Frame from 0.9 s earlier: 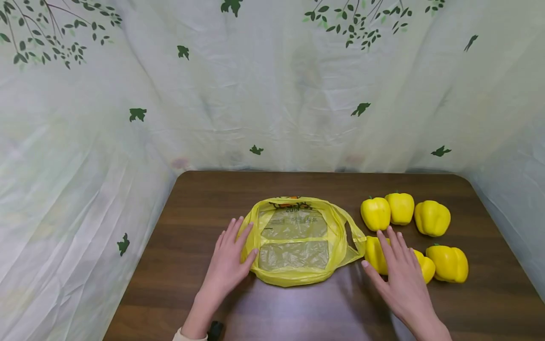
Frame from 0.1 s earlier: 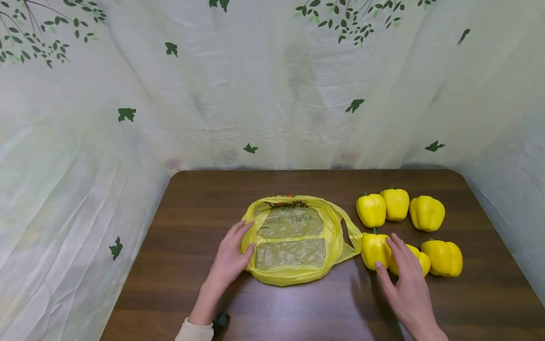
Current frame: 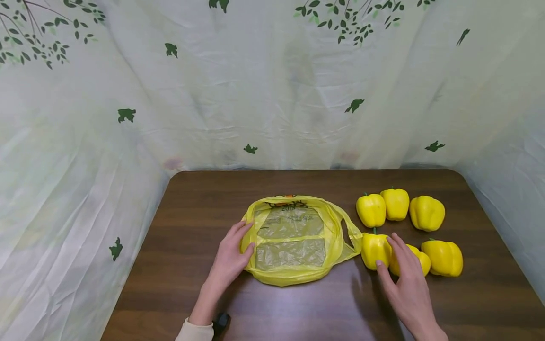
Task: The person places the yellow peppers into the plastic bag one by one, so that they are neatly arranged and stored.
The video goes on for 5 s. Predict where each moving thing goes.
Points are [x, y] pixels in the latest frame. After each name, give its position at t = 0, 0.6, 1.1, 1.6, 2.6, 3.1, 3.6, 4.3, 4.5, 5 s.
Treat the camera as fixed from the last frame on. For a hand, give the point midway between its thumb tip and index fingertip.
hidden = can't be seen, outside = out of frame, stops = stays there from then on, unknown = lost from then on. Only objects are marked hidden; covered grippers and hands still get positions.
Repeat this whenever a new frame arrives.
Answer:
yellow bell pepper: [376, 251] [376, 251] [375, 251] [376, 249] [377, 250] [378, 251] [381, 248] [367, 242] [363, 241] [347, 236]
right hand: [373, 249] [370, 242] [365, 242] [369, 240] [375, 242] [378, 243] [380, 241] [368, 235] [362, 234] [345, 230]

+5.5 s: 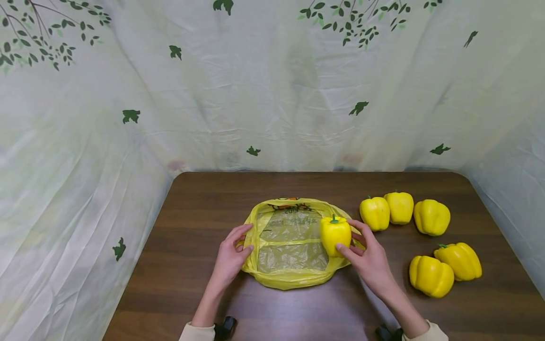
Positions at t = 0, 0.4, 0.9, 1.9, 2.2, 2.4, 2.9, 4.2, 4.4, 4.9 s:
yellow bell pepper: [336, 237] [327, 237] [320, 236] [306, 234] [302, 233] [300, 232] [298, 228] [283, 222] [281, 222] [278, 223]
right hand: [333, 232] [324, 233] [316, 231] [301, 227] [297, 227] [295, 226] [290, 222] [275, 214] stops

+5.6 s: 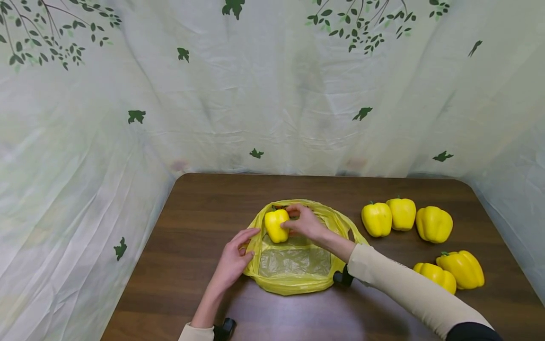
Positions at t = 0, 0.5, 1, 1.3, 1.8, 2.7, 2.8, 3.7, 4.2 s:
right hand: [275, 217] [273, 218] [273, 218] [273, 217] [273, 219] [285, 216] [286, 217] [306, 232] [315, 245]

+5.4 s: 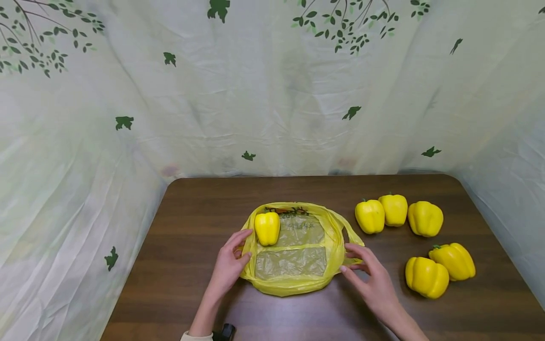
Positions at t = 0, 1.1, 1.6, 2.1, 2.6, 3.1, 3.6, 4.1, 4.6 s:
right hand: [334, 256] [359, 259] [376, 264] [397, 268] [418, 267] [427, 268] [431, 269] [427, 266] [425, 266]

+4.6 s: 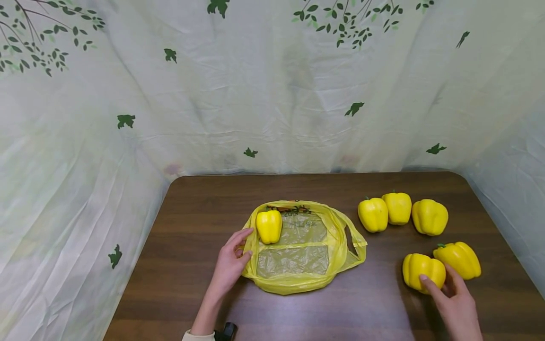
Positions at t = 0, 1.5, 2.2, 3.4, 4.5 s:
yellow bell pepper: [423, 273] [415, 271] [408, 267] [395, 256] [373, 241]
right hand: [429, 265] [420, 260] [411, 258] [393, 248] [369, 232]

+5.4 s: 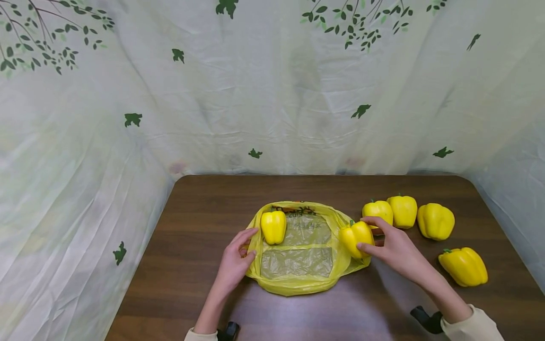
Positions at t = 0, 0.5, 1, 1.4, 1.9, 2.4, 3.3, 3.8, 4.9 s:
yellow bell pepper: [357, 241] [348, 241] [339, 238] [331, 235] [325, 233] [321, 231] [310, 227] [304, 223] [297, 224]
right hand: [351, 231] [340, 234] [331, 232] [325, 231] [319, 228] [314, 226] [303, 221] [297, 219] [291, 217]

